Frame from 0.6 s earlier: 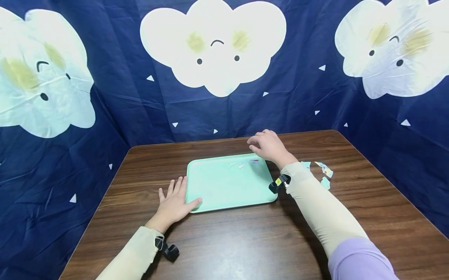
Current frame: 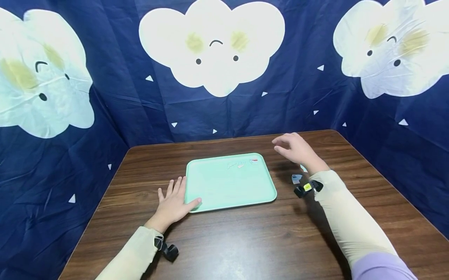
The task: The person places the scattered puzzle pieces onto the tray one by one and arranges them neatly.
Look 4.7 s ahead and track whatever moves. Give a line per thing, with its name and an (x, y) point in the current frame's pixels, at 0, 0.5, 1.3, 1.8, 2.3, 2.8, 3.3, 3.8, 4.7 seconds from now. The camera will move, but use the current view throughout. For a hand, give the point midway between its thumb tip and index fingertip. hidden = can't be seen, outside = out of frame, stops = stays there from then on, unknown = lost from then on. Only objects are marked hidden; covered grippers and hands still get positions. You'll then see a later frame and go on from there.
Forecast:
plain light blue puzzle piece: (324, 183) (324, 183) (324, 183) (324, 183) (324, 182) (322, 181) (311, 178) stops
right hand: (269, 145) (291, 152) (314, 165) (316, 176) (316, 180) (312, 180) (300, 178) stops

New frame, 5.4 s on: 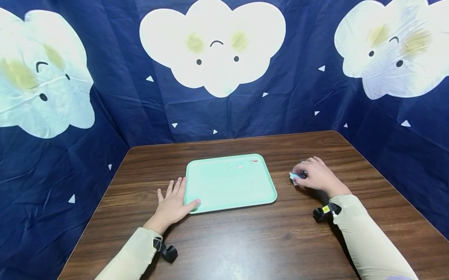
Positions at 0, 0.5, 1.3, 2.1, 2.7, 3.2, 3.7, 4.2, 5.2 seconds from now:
plain light blue puzzle piece: (295, 177) (282, 173) (267, 170) (252, 166) (243, 165) (234, 165) (224, 166) (218, 168) (217, 168)
right hand: (289, 178) (276, 175) (259, 171) (245, 167) (235, 165) (227, 165) (216, 167) (209, 169) (206, 170)

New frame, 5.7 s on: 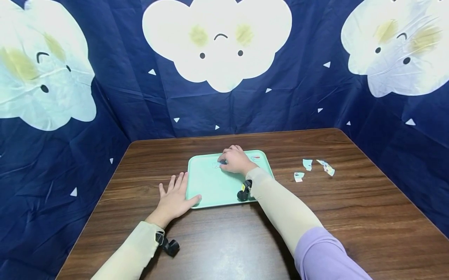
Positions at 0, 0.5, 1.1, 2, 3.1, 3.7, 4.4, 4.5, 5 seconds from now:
right hand: (212, 165) (213, 164) (227, 155) (236, 162) (245, 158) (248, 159) (264, 151) (269, 151) (287, 159)

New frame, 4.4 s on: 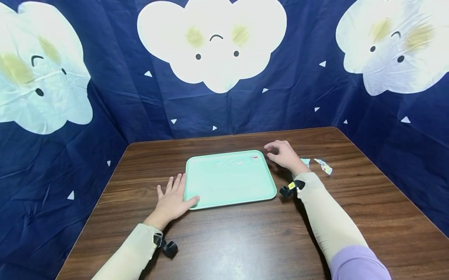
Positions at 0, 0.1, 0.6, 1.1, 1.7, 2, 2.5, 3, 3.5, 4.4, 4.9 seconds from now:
light blue puzzle piece with dark spot and white corner: (297, 176) (297, 176) (297, 176) (297, 176) (297, 176) (298, 177) (298, 175) (295, 174) (288, 170) (273, 166) (264, 165)
right hand: (261, 151) (267, 151) (285, 158) (290, 170) (290, 177) (290, 178) (290, 176) (287, 175) (280, 171) (265, 167) (256, 165)

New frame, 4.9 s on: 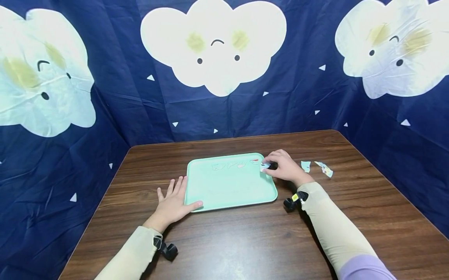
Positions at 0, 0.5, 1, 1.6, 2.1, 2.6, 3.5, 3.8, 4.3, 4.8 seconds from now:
light blue puzzle piece with dark spot and white corner: (265, 167) (256, 166) (250, 165) (242, 164) (235, 164) (227, 165) (213, 166) (210, 167) (205, 168) (202, 171)
right hand: (257, 168) (248, 166) (241, 165) (233, 163) (226, 164) (217, 165) (205, 167) (201, 167) (197, 169) (196, 169)

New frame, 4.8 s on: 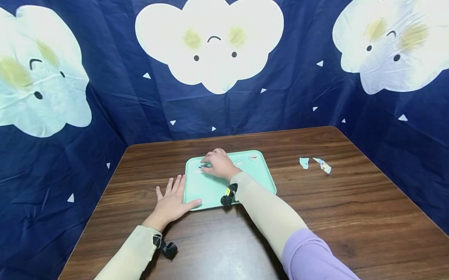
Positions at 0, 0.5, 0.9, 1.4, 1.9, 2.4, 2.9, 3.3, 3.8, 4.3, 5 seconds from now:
right hand: (194, 168) (193, 170) (195, 169) (195, 168) (200, 164) (195, 169) (204, 166) (207, 166) (215, 159) (237, 151) (263, 150)

